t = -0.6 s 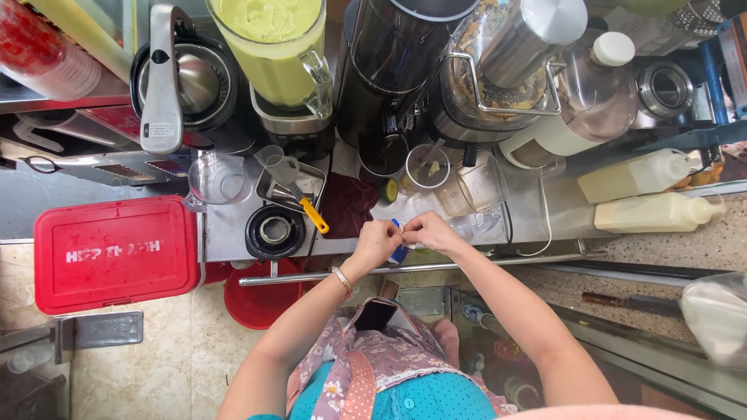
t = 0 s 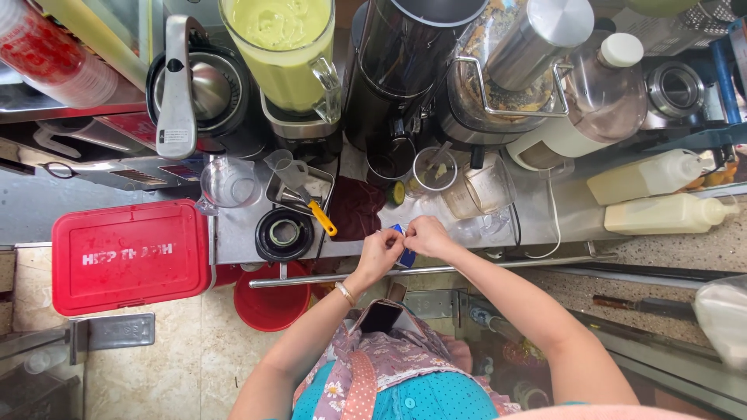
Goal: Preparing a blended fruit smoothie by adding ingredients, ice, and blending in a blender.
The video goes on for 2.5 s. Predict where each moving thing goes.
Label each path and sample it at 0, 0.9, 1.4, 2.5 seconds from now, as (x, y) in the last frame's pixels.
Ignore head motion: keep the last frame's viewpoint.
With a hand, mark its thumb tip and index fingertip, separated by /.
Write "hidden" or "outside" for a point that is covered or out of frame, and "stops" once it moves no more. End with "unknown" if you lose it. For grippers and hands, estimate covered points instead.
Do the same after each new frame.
left hand: (399, 244)/(398, 240) (411, 264)/(401, 223) stops
right hand: (409, 241)/(411, 240) (415, 244)/(418, 238) (411, 240)/(418, 241) (427, 239)/(430, 237)

